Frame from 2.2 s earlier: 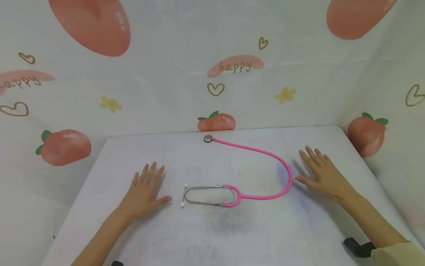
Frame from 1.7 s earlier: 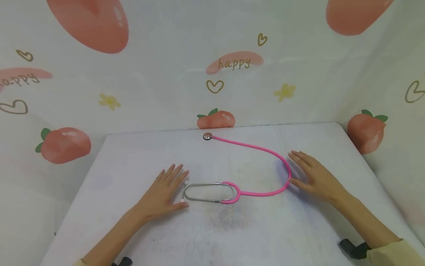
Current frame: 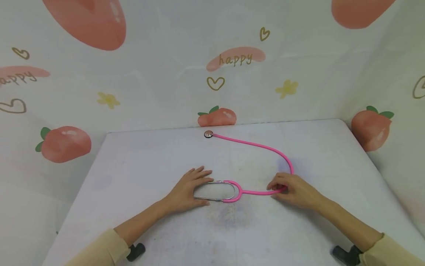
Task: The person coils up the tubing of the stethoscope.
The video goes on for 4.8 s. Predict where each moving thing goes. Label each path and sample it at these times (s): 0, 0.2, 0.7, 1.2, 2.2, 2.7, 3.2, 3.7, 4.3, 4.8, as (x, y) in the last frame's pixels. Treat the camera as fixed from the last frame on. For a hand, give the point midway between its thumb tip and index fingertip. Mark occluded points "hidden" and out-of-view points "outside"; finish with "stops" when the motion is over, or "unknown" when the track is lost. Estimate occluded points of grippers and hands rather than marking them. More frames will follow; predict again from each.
pink stethoscope: (242, 191) (243, 192) (243, 184) (235, 169) (239, 168) (245, 166) (248, 165) (243, 168) (240, 174) (240, 177)
left hand: (210, 193) (210, 192) (208, 184) (200, 173) (200, 169) (207, 168) (213, 172) (216, 173) (224, 174) (229, 177)
right hand: (269, 195) (270, 195) (274, 190) (274, 174) (271, 146) (257, 139) (248, 139) (238, 143) (231, 153) (228, 161)

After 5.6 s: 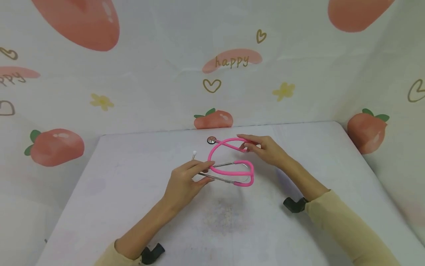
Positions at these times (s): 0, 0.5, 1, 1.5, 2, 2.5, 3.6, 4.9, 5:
pink stethoscope: (229, 171) (220, 154) (218, 148) (213, 149) (214, 151) (214, 153) (218, 160) (228, 168) (229, 169)
left hand: (211, 174) (196, 166) (194, 160) (192, 155) (194, 153) (195, 154) (197, 166) (211, 175) (212, 175)
right hand: (240, 143) (244, 141) (246, 151) (244, 160) (243, 170) (242, 171) (240, 158) (229, 137) (228, 136)

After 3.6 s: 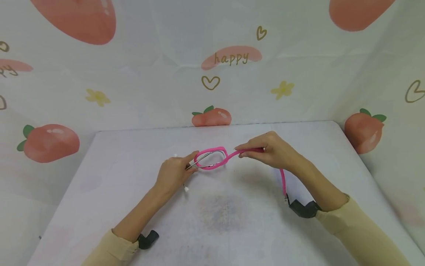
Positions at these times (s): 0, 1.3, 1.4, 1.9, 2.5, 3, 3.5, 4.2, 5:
pink stethoscope: (216, 158) (226, 167) (227, 167) (227, 167) (227, 168) (223, 165) (228, 168) (223, 159) (218, 155)
left hand: (195, 164) (209, 174) (210, 173) (213, 172) (216, 174) (212, 172) (217, 176) (211, 169) (206, 162)
right hand: (238, 156) (227, 135) (227, 135) (220, 137) (214, 140) (219, 143) (224, 147) (244, 147) (249, 166)

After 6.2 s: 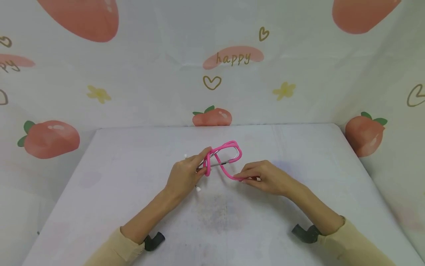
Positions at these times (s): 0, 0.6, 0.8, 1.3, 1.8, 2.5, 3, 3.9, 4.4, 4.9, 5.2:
pink stethoscope: (218, 159) (221, 162) (221, 163) (224, 166) (229, 167) (233, 164) (232, 165) (224, 157) (224, 155) (221, 151) (220, 150)
left hand: (207, 161) (212, 163) (215, 165) (217, 168) (221, 172) (223, 172) (223, 174) (215, 163) (213, 160) (208, 157) (208, 155)
right hand: (238, 183) (234, 180) (231, 177) (231, 167) (233, 155) (235, 148) (235, 151) (241, 155) (236, 166) stops

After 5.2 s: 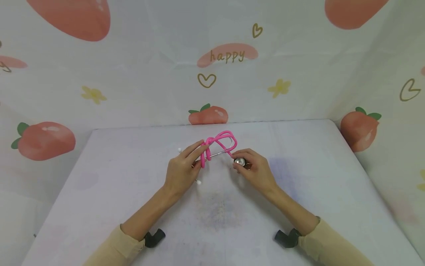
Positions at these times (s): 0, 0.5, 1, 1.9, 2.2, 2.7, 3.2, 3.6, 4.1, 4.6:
pink stethoscope: (216, 148) (215, 148) (216, 149) (218, 150) (219, 151) (221, 153) (223, 156) stops
left hand: (204, 153) (203, 153) (204, 155) (207, 157) (209, 159) (208, 161) (212, 167) stops
right hand: (231, 163) (228, 165) (228, 163) (236, 146) (237, 145) (237, 147) stops

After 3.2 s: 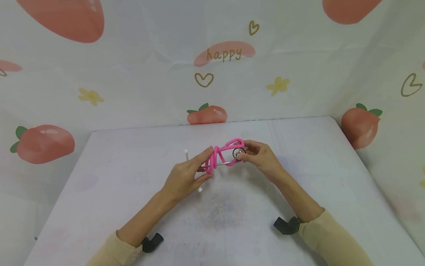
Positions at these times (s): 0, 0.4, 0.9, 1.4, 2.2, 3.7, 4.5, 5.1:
left hand: (211, 167) (211, 166) (212, 166) (212, 166) (209, 165) (207, 163) (203, 161) (203, 163)
right hand: (235, 150) (233, 151) (235, 151) (234, 149) (233, 148) (232, 156) (233, 163) (236, 163)

